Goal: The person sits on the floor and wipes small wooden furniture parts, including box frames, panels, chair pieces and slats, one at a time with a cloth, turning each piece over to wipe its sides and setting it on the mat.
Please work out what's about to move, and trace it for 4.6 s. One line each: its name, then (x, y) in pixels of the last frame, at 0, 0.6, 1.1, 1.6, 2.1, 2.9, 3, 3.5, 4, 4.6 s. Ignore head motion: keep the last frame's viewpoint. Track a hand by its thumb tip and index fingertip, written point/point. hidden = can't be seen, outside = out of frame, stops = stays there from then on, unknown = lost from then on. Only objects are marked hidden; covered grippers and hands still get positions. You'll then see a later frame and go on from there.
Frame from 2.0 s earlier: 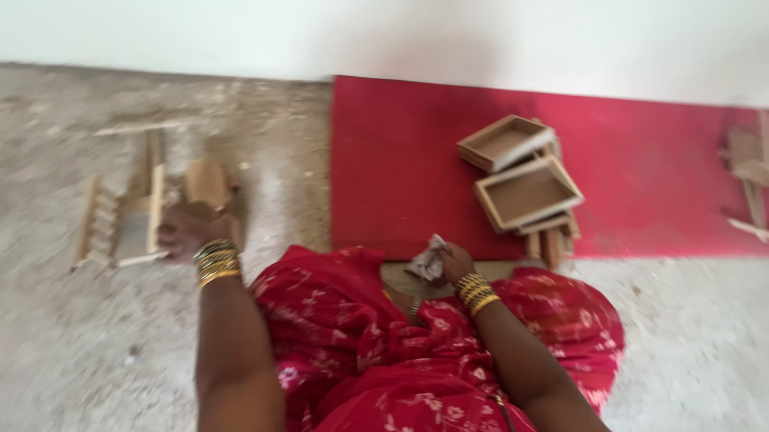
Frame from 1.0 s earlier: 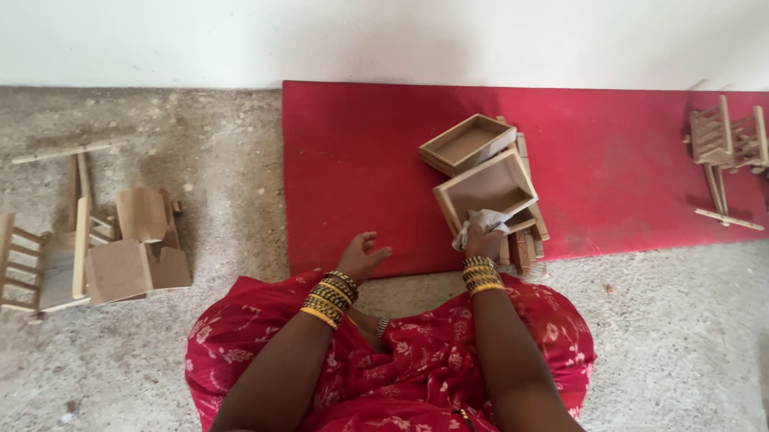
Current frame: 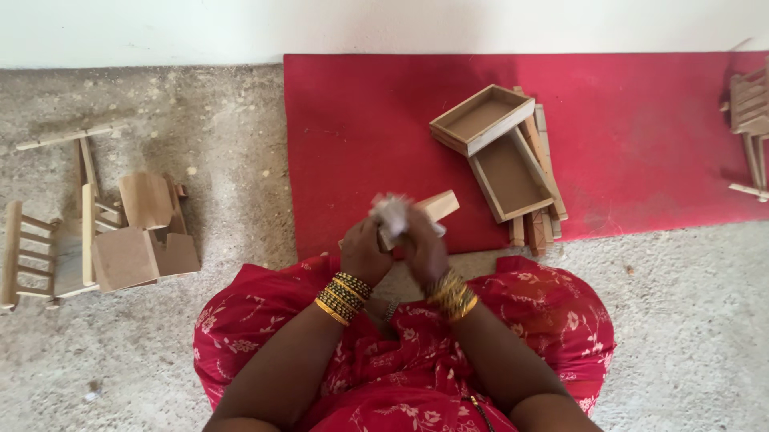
whitish wiping cloth: (392, 216) (405, 196) (396, 234) (388, 268) (443, 239) hidden hidden hidden hidden (398, 213)
shallow wooden tray: (421, 216) (410, 222) (396, 220) (398, 192) (397, 210) (408, 231) (406, 234) (408, 228) (422, 213) (392, 223)
left hand: (390, 240)/(387, 218) (377, 238)/(376, 220) (347, 209)/(345, 198) (354, 208)/(349, 203) (366, 206)/(352, 197) (389, 216)/(372, 210) (389, 218)/(372, 212) (385, 204)/(375, 200) (351, 187)/(374, 195) (360, 200)/(380, 207)
right hand: (410, 220)/(408, 204) (418, 211)/(414, 196) (452, 200)/(442, 189) (389, 249)/(382, 250) (445, 220)/(431, 221) (388, 240)/(382, 225) (398, 228)/(399, 217) (389, 240)/(386, 233) (491, 195)/(469, 192) (410, 219)/(409, 202)

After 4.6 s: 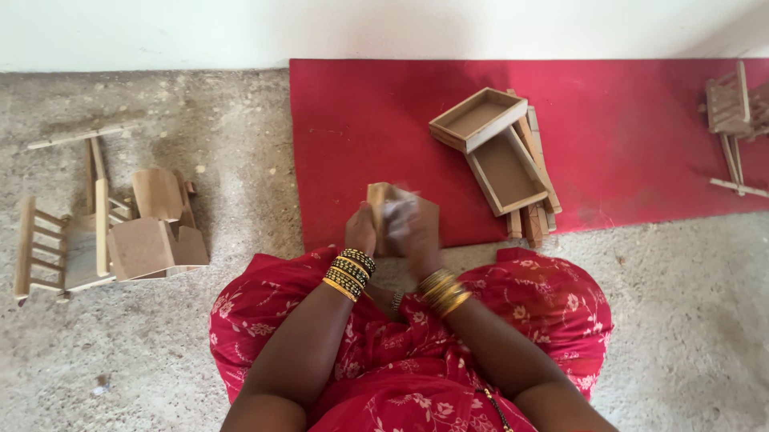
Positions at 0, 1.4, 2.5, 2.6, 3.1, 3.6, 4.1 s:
whitish wiping cloth: (400, 210) (409, 231) hidden hidden (465, 229) (430, 253) (416, 263)
shallow wooden tray: (394, 220) (389, 223) (414, 235) (420, 237) (427, 224) (285, 159) (238, 196)
left hand: (363, 199)/(382, 206) (355, 201)/(372, 218) (397, 220)/(403, 227) (397, 220)/(404, 229) (377, 202)/(385, 225) (322, 173)/(304, 163) (274, 210)/(268, 206)
right hand: (412, 215)/(410, 199) (420, 202)/(419, 195) (414, 196)/(403, 184) (427, 199)/(415, 189) (454, 205)/(442, 203) (428, 223)/(420, 224) (405, 251)/(410, 229)

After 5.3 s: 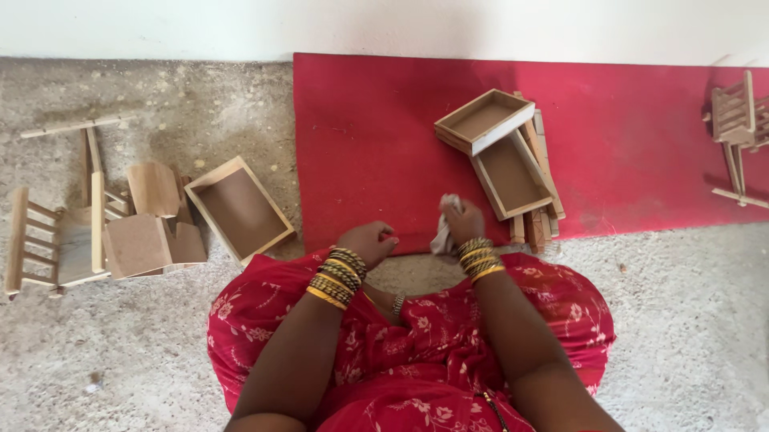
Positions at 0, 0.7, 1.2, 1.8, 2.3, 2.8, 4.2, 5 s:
whitish wiping cloth: (445, 224) (462, 208) (509, 253) (478, 207) (424, 204) (402, 212) (387, 229) (523, 182)
shallow wooden tray: (484, 120) (456, 134) (424, 184) (411, 213) (414, 218) (415, 213) (397, 198) (425, 199)
left hand: (395, 238)/(388, 229) (399, 239)/(385, 222) (327, 164)/(351, 167) (379, 188)/(376, 220) (382, 201)/(383, 226) (377, 203)/(381, 231) (339, 194)/(367, 206) (351, 190)/(382, 193)
right hand: (444, 202)/(444, 206) (459, 182)/(462, 174) (492, 221)/(478, 214) (511, 186)/(497, 188) (426, 196)/(418, 193) (399, 208)/(396, 202) (365, 254)/(359, 236) (549, 169)/(528, 157)

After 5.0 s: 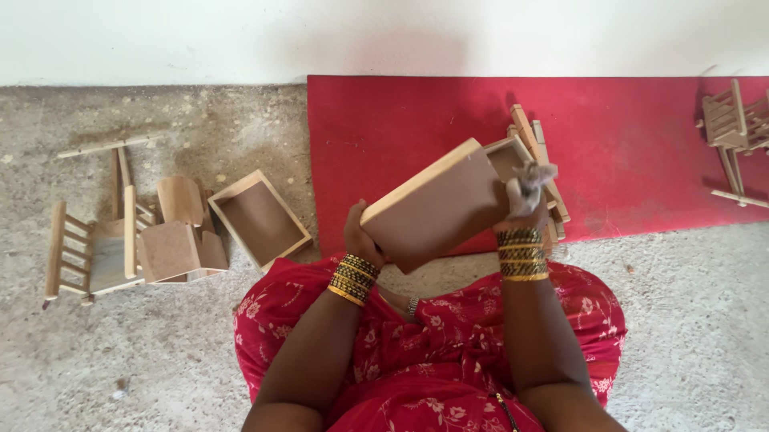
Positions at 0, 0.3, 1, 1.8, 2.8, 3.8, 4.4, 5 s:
whitish wiping cloth: (527, 188) (549, 214) (412, 226) (413, 231) (441, 249) (437, 237) (430, 243) (513, 191)
shallow wooden tray: (435, 205) (447, 220) (414, 214) (412, 213) (414, 213) (249, 199) stops
left hand: (363, 200)/(392, 203) (384, 206)/(397, 207) (402, 219)/(391, 191) (399, 217)/(389, 194) (412, 219)/(394, 191) (288, 219)/(270, 225) (422, 233)/(430, 248) (409, 233)/(414, 232)
right hand: (551, 175)/(531, 164) (567, 194)/(541, 177) (395, 234)/(389, 223) (395, 235)/(395, 224) (412, 243)/(418, 238) (454, 224)/(458, 216) (434, 229)/(425, 221) (494, 197)/(509, 182)

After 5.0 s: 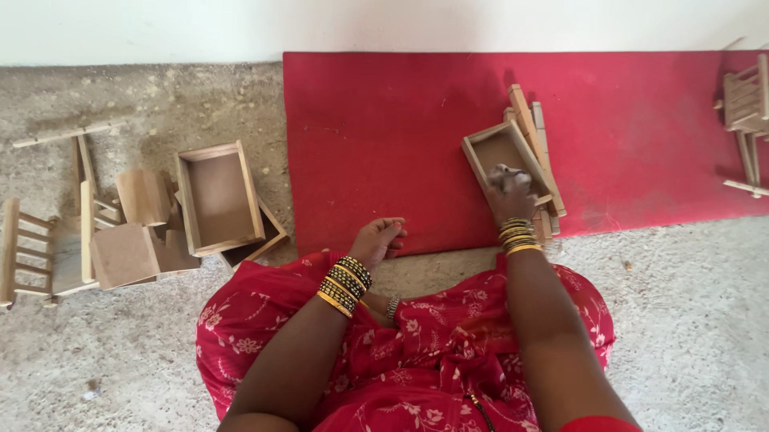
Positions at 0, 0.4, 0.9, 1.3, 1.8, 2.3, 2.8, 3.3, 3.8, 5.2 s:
whitish wiping cloth: (508, 179) (491, 171) (445, 198) (401, 224) (406, 241) (458, 188) (487, 210) (449, 213) (455, 220) (380, 264)
shallow wooden tray: (505, 162) (478, 160) (397, 201) (405, 196) (414, 201) (434, 221) (420, 231) (397, 215) (420, 233) (211, 193)
left hand: (396, 224)/(402, 222) (389, 214)/(395, 216) (355, 198)/(378, 201) (371, 206)/(393, 212) (380, 211)/(406, 217) (416, 229)/(417, 239) (394, 216)/(389, 230) (385, 207)/(356, 175) (410, 218)/(386, 184) (180, 174)/(154, 163)
right hand: (488, 185)/(505, 169) (475, 176)/(480, 178) (445, 193)/(431, 209) (400, 232)/(405, 211) (409, 252)/(405, 230) (472, 175)/(463, 178) (485, 200)/(462, 201) (461, 197)/(451, 194) (414, 220)/(417, 200) (397, 263)/(400, 253)

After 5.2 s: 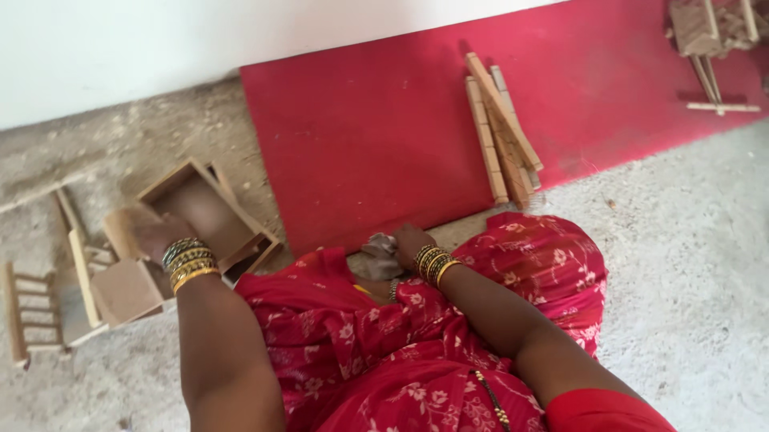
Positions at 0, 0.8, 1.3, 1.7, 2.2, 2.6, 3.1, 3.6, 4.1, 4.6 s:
whitish wiping cloth: (379, 254) (510, 139) (491, 139) (424, 202) (339, 202) (395, 204) (398, 208) (368, 209) (357, 206) (370, 203)
grooved wooden slat: (503, 110) (497, 104) (471, 104) (361, 200) (379, 203) (370, 198) (371, 203) (370, 204) (377, 206) (377, 205)
left hand: (164, 206)/(136, 201) (312, 207)/(301, 198) (328, 195)/(319, 187) (266, 176)/(290, 175) (306, 173)/(319, 155) (301, 168)/(317, 154) (301, 178)/(318, 163) (307, 179)/(320, 160) (326, 180)/(333, 158) (326, 176)/(336, 156)
right hand: (394, 250)/(396, 240) (507, 151)/(518, 143) (482, 156)/(481, 149) (432, 217)/(426, 207) (336, 208)/(338, 190) (378, 207)/(384, 195) (382, 207)/(389, 200) (359, 207)/(362, 197) (352, 210)/(358, 197) (360, 209)/(365, 196)

